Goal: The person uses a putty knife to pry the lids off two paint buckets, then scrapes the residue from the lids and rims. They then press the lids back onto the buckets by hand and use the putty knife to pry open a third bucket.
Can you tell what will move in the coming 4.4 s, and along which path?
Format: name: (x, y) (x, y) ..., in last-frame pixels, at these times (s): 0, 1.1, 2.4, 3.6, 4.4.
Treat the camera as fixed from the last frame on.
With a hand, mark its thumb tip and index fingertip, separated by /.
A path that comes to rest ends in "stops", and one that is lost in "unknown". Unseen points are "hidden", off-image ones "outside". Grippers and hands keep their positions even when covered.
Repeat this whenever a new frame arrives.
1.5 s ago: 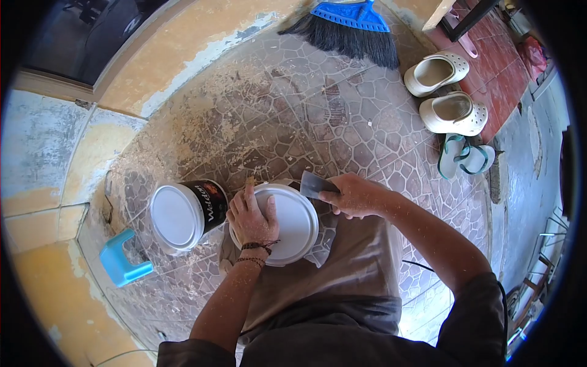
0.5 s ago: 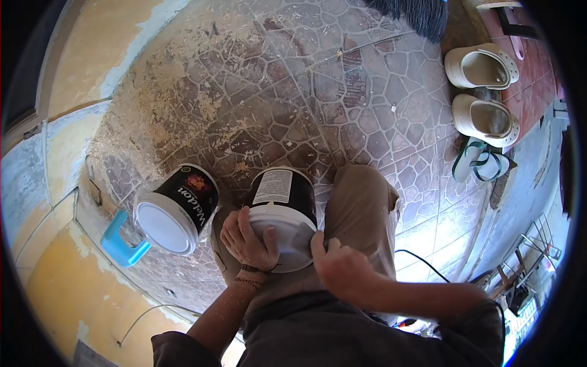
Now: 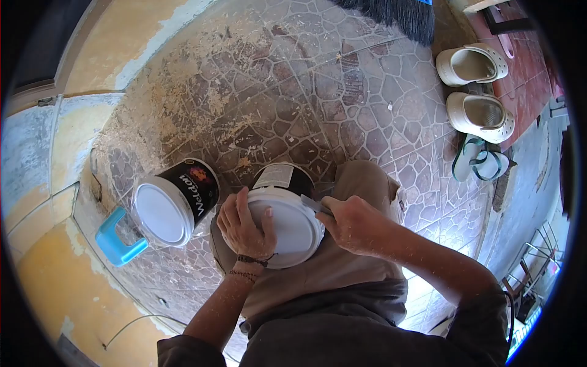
metal putty knife with pale handle: (316, 206) (327, 182) (315, 182) (311, 180) (311, 187)
left hand: (269, 209)/(244, 188) (270, 209)/(244, 188) (254, 199)/(252, 186) (258, 199)/(256, 183) (295, 227)/(289, 198)
right hand: (325, 218)/(325, 209) (322, 197)/(346, 204) (306, 188)/(317, 176) (303, 194)/(307, 184) (309, 199)/(319, 185)

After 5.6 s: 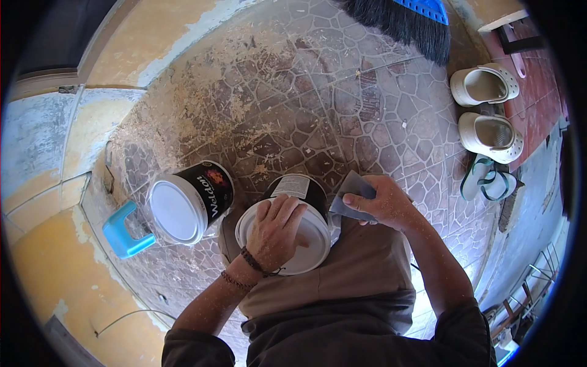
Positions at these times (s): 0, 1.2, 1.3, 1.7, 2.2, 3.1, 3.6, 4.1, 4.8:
metal putty knife with pale handle: (356, 197) (325, 248) (328, 247) (319, 268) (300, 268) (299, 219) (317, 223) (302, 231) (263, 220)
black paint bucket with white rim: (293, 209) (305, 212) stops
left hand: (302, 237)/(302, 206) (268, 256)/(261, 244) (264, 267)/(249, 238) (186, 284)/(229, 208) (202, 291)/(245, 210) (193, 253)/(251, 202) (210, 235)/(189, 210) (212, 252)/(186, 236) (277, 259)/(280, 250)
right hand: (344, 199)/(350, 200) (294, 222)/(296, 220) (300, 213)/(298, 220) (299, 211)/(294, 233) (293, 208)/(274, 240) (288, 203)/(298, 197) (300, 197)/(314, 199) (285, 209)/(301, 211) (262, 193)/(259, 188)

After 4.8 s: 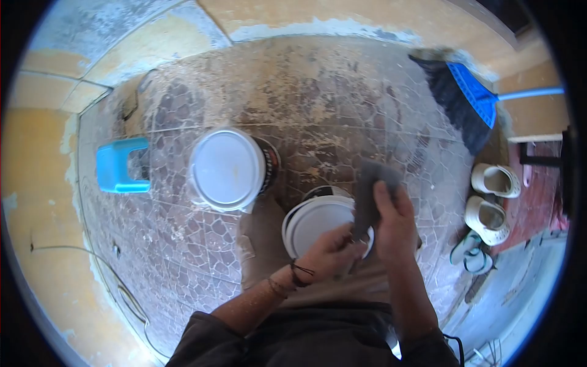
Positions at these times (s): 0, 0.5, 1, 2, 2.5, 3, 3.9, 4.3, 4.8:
metal putty knife with pale handle: (367, 206) (356, 165) (360, 164) (347, 163) (337, 163) (337, 164) (273, 179) (221, 213) (225, 244)
black paint bucket with white rim: (323, 220) (327, 229) (323, 230) (329, 228) (327, 228) (331, 228) (326, 237) stops
white round bucket lid: (323, 228) (327, 237) (325, 240) (328, 239) (325, 241) stops
left hand: (364, 243)/(362, 237) (351, 202)/(343, 189) (354, 202)/(344, 185) (339, 199)/(332, 187) (330, 202)/(321, 190) (333, 205)/(320, 194) (290, 212)/(278, 212) (242, 248)/(235, 241) (235, 287)/(231, 266)
right hand: (385, 183)/(374, 180) (362, 234)/(375, 217) (356, 231)/(373, 222) (362, 237)/(378, 220) (345, 225)/(361, 213) (348, 239)/(363, 230) (407, 246)/(394, 228) (358, 294)/(332, 290) (252, 295)/(240, 279)

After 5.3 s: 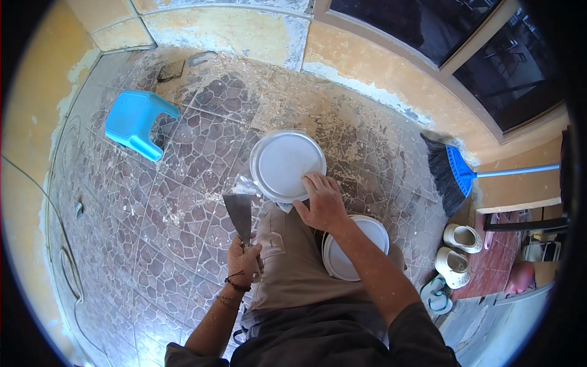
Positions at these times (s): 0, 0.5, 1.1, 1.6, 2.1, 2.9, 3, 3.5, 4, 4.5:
metal putty knife with pale handle: (242, 225) (254, 193) (279, 170) stops
black paint bucket with white rim: (351, 247) (351, 247) (351, 251) (352, 250) (350, 248) (366, 242) (367, 242) (362, 240) (363, 239) (364, 233)
white round bucket lid: (358, 246) (358, 246) (355, 247) (356, 248) (354, 247) (364, 244) (363, 244) (365, 245) (371, 244) (368, 242)
left hand: (259, 245)/(254, 238) (262, 221)/(251, 207) (323, 238)/(323, 220) (370, 233)/(371, 215) (359, 228)/(354, 217) (384, 267)/(401, 248) (382, 267)/(397, 250) (387, 261)/(395, 251) (392, 264)/(397, 257) (391, 264)/(395, 256)
right hand: (301, 202)/(306, 178) (323, 239)/(322, 225) (383, 259)/(390, 249) (375, 264)/(384, 259) (376, 265)/(381, 262) (384, 268)/(389, 265) (389, 268)/(392, 264) (386, 257)/(385, 256) (384, 258)/(384, 258) (414, 240)/(390, 250)

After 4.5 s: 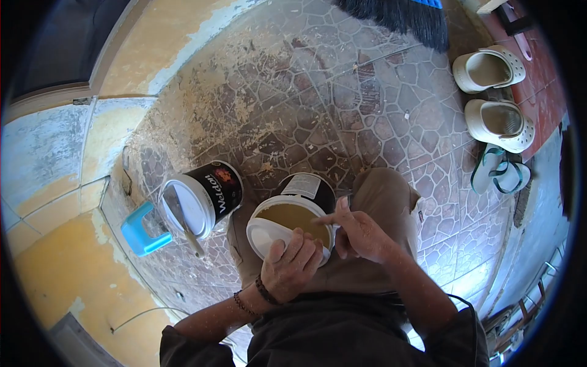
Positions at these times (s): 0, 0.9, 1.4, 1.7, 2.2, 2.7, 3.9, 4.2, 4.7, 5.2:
white round bucket lid: (273, 240) (270, 239) (267, 237) (267, 238) (266, 238) (278, 235) (276, 226) (272, 222) (267, 235) (275, 237)
left hand: (310, 262)/(316, 245) (311, 264)/(318, 243) (310, 262)/(318, 242) (309, 262)/(317, 243) (311, 263)/(316, 243) (313, 248)/(315, 219) (283, 185)/(285, 172) (277, 184)/(276, 173) (252, 187)/(256, 184) (262, 190)/(266, 195)
right hand: (338, 203)/(321, 226) (301, 192)/(312, 244) (283, 187)/(293, 238) (279, 185)/(290, 239) (294, 177)/(301, 223) (352, 142)/(317, 185) (306, 176)/(319, 164) (300, 158)/(318, 149) (295, 166)/(311, 161) (289, 180)/(306, 166)

